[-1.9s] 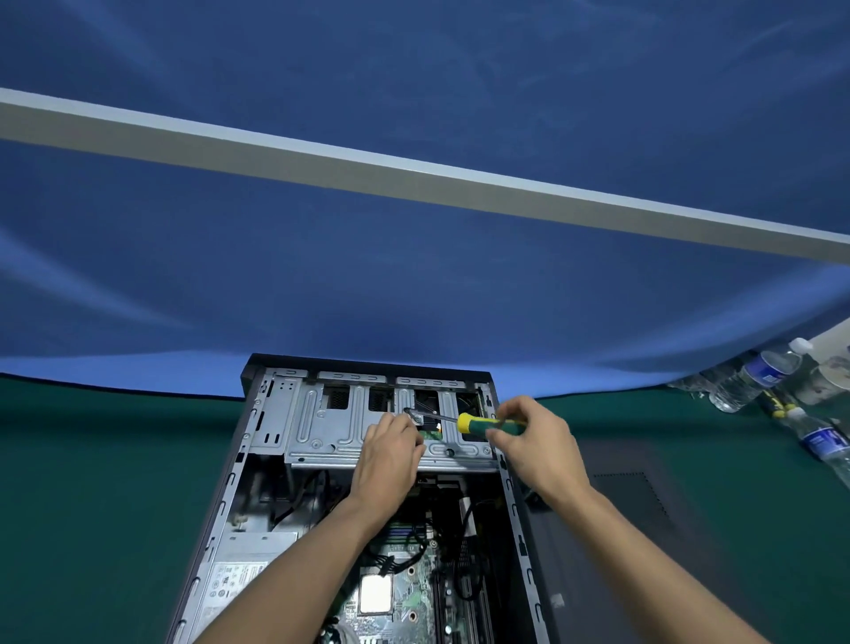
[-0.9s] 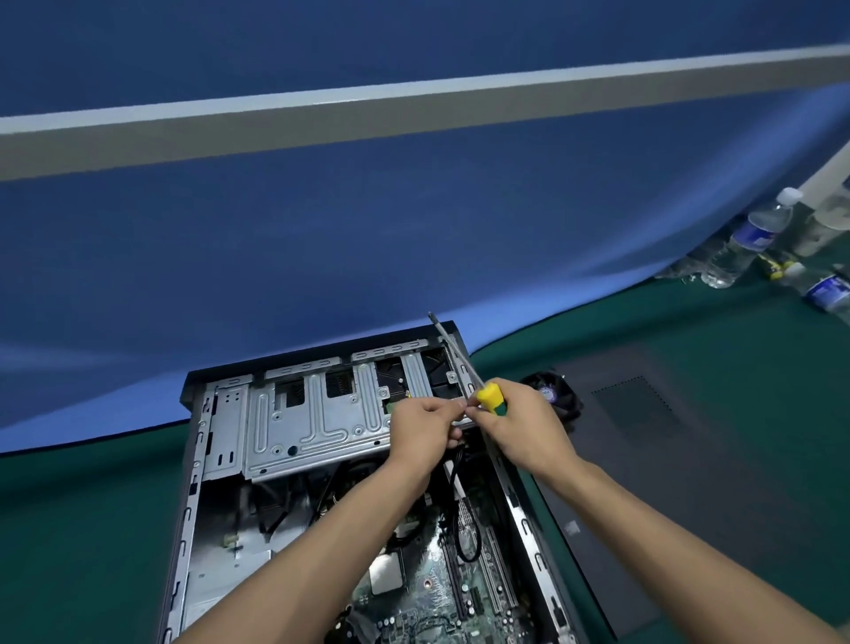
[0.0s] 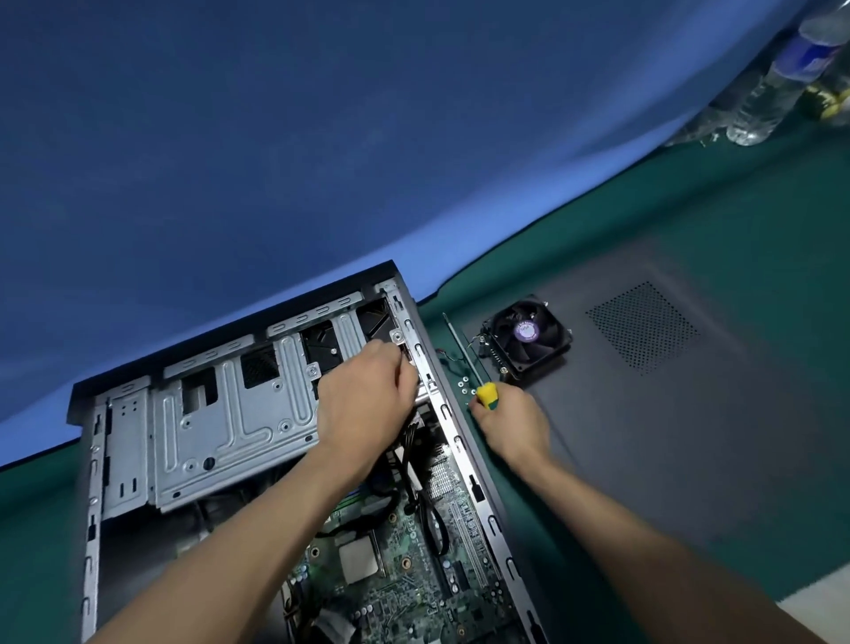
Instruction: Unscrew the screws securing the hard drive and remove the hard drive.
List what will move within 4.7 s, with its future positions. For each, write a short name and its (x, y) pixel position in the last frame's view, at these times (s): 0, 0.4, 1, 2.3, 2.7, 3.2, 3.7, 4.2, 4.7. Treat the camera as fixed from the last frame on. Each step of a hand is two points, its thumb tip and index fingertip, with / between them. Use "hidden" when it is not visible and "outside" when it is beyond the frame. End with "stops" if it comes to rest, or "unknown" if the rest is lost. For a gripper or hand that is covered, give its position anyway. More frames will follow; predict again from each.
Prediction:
yellow and green screwdriver: (486, 392) (479, 389) (500, 359) (296, 349) (300, 348) (304, 346) (284, 327) (241, 324) (209, 347)
small silver screw: hidden hidden hidden (303, 378) (303, 378) (303, 378) (306, 379) (325, 375) (323, 372)
left hand: (396, 357)/(392, 383) (396, 356)/(391, 383) (430, 314)/(429, 263) (310, 382)/(306, 359) (310, 381)/(304, 356) stops
right hand: (472, 399)/(479, 410) (471, 394)/(477, 400) (467, 371)/(501, 391) (310, 294)/(325, 304) (313, 292)/(328, 302) (315, 288)/(332, 298) (283, 264)/(302, 269) (191, 252)/(223, 232) (167, 270)/(167, 288)

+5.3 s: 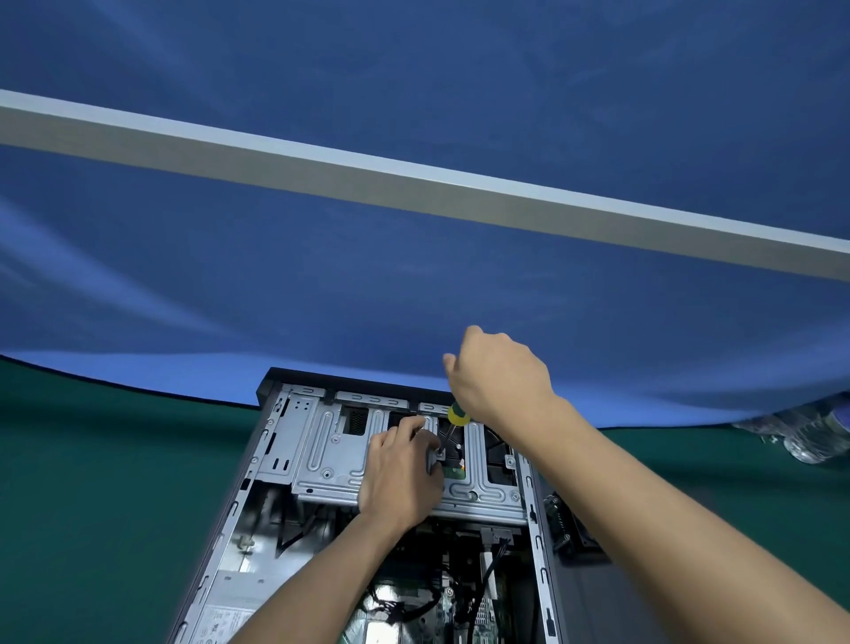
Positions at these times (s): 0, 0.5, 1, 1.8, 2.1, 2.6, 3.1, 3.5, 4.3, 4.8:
yellow and green screwdriver: (458, 416) (460, 416) (461, 413) (472, 409) (466, 410) (479, 405) (508, 405) (507, 434) (495, 465) (514, 493)
left hand: (435, 461)/(441, 436) (436, 462)/(443, 436) (438, 461)/(441, 439) (442, 460)/(442, 439) (447, 451)/(440, 439) (442, 448)/(439, 442) (441, 443)/(442, 439) (444, 457)/(442, 457) (445, 450)/(437, 452) (413, 455)/(424, 456)
right hand: (455, 356)/(474, 361) (463, 364)/(485, 347) (478, 374)/(473, 350) (476, 356)/(486, 354) (469, 349)/(475, 355) (479, 361)/(501, 351) (539, 363)/(546, 360) (527, 456)/(546, 458) (498, 486)/(505, 467) (504, 504)/(518, 517)

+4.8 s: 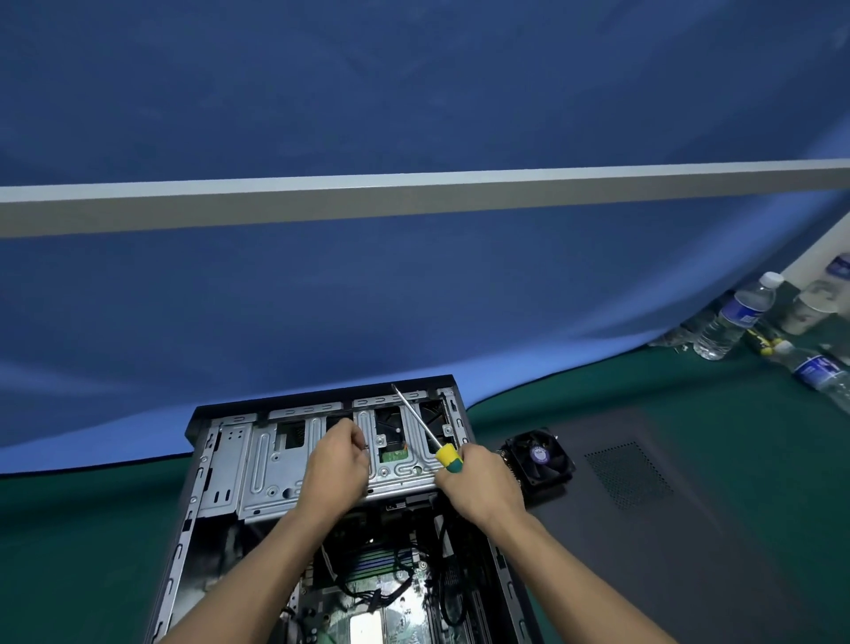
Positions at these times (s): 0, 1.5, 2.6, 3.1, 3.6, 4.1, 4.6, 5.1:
yellow and green screwdriver: (448, 455) (450, 439) (537, 429) (525, 437) (526, 490) (499, 496) (502, 496) (523, 452)
small silver screw: hidden hidden (508, 434) (498, 442) (511, 505) (492, 511) (489, 504) hidden
left hand: (354, 450)/(363, 448) (388, 438)/(396, 445) (503, 428)/(509, 425) (483, 432)/(495, 434) (429, 444)/(432, 467) (426, 460)/(430, 469) (429, 446)/(428, 461) (456, 443)/(455, 422)
right hand: (442, 468)/(454, 475) (435, 453)/(449, 463) (510, 433)/(511, 445) (503, 443)/(505, 456) (509, 496)/(520, 510) (495, 497)/(497, 501) (490, 496)/(496, 511) (514, 469)/(535, 476)

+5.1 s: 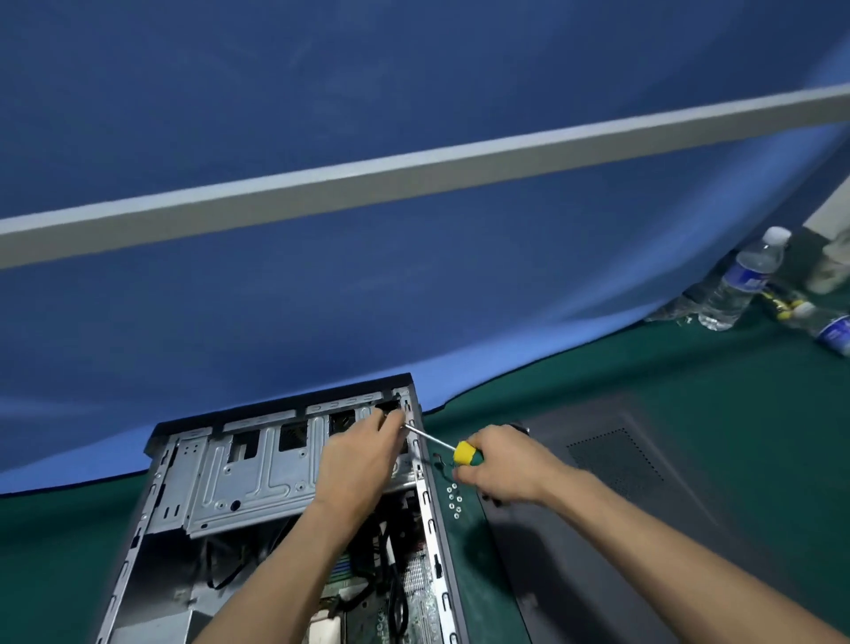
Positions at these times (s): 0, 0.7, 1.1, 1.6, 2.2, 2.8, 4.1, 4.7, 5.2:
yellow and green screwdriver: (465, 453) (428, 414) (424, 414) (412, 413) (397, 417) (405, 421) (395, 414) (395, 418) (400, 410)
left hand: (400, 446)/(396, 425) (390, 462)/(409, 446) (388, 470)/(400, 452) (387, 465)/(401, 446) (380, 472)/(402, 455) (380, 472)/(401, 457) (380, 469)/(406, 445) (382, 471)/(404, 454) (377, 466)/(406, 453)
right hand: (455, 472)/(478, 478) (438, 374)/(447, 377) (431, 371)/(439, 372) (414, 369)/(419, 371) (369, 378)/(404, 369) (384, 373)/(406, 365) (381, 382)/(379, 360) (374, 370)/(391, 355) (384, 361)/(393, 354)

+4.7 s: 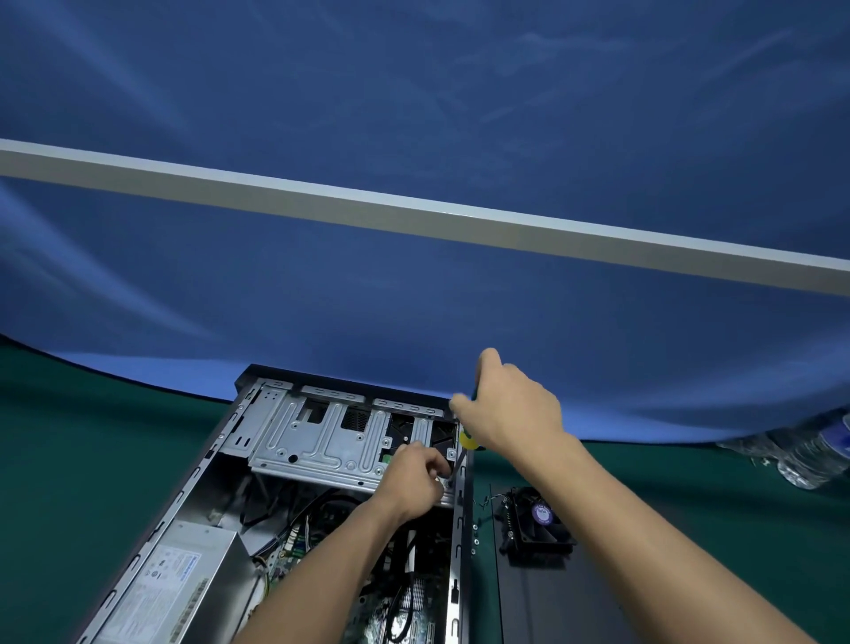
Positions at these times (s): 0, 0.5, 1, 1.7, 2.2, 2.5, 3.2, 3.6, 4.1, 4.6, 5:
yellow and green screwdriver: (469, 438) (474, 433) (472, 432) (481, 430) (494, 430) (486, 463) (484, 502) (483, 500) (483, 493) (483, 503) (500, 490)
small silver screw: (450, 477) (450, 478) (451, 477) (451, 478) (450, 483) (450, 485) hidden hidden hidden hidden (465, 487)
left hand: (425, 483)/(450, 476) (422, 476)/(452, 476) (422, 483)/(451, 475) (452, 474)/(452, 465) (455, 472)/(456, 464) (451, 473)/(453, 466) (440, 470)/(451, 463) (445, 473)/(449, 467) (451, 476)/(447, 475) (450, 484)/(444, 475) (463, 480)/(460, 479)
right hand: (465, 389)/(484, 382) (475, 385)/(484, 382) (470, 362)/(485, 386) (490, 378)/(493, 377) (523, 395)/(537, 404) (510, 459)/(531, 463) (484, 522)/(491, 510) (480, 509)/(489, 513) (481, 506)/(487, 508) (479, 507)/(489, 516) (467, 480)/(471, 505)

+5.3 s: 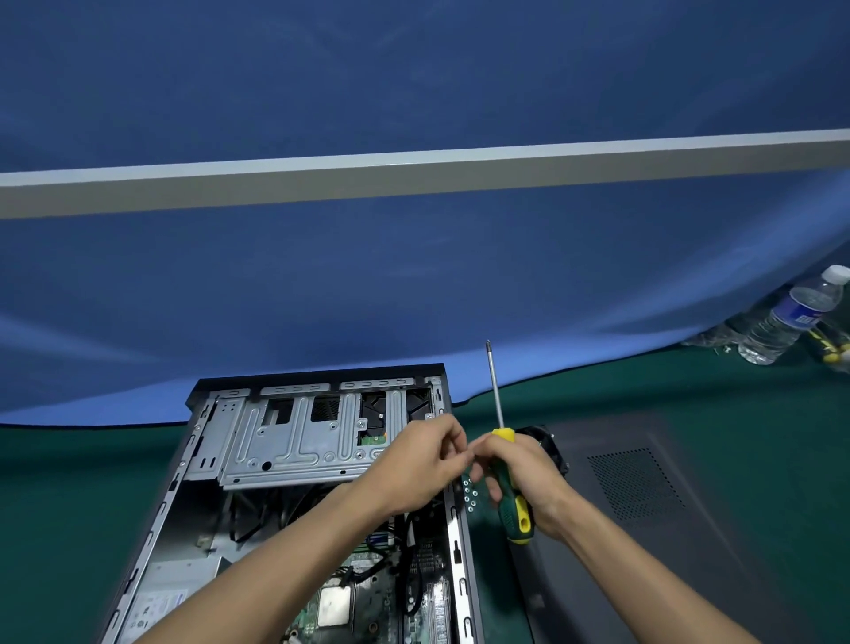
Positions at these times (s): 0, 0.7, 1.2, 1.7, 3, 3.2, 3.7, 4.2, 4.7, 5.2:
yellow and green screwdriver: (503, 440) (512, 498) (494, 496) (489, 497) (494, 520) (493, 520) (505, 573) stops
small silver screw: (471, 453) (488, 507) (480, 509) (477, 507) hidden hidden hidden hidden hidden hidden
looped black drive cable: (410, 576) (410, 576) (410, 576) (410, 576) (410, 576) (410, 576) (410, 576) (410, 576) (411, 582) (403, 504)
left hand: (473, 449)/(465, 451) (457, 434)/(444, 458) (452, 439)/(438, 463) (450, 443)/(437, 463) (452, 443)/(438, 465) (451, 443)/(438, 467) (424, 432)/(412, 461) (412, 480)/(407, 507) (405, 500)/(419, 510) (409, 505)/(418, 521)
right hand: (472, 448)/(462, 460) (490, 505)/(488, 512) (485, 498)/(488, 507) (482, 498)/(486, 503) (487, 516)/(506, 525) (482, 515)/(506, 527) (448, 436)/(454, 445) (431, 447)/(419, 434) (435, 456)/(420, 435) (427, 457)/(419, 437)

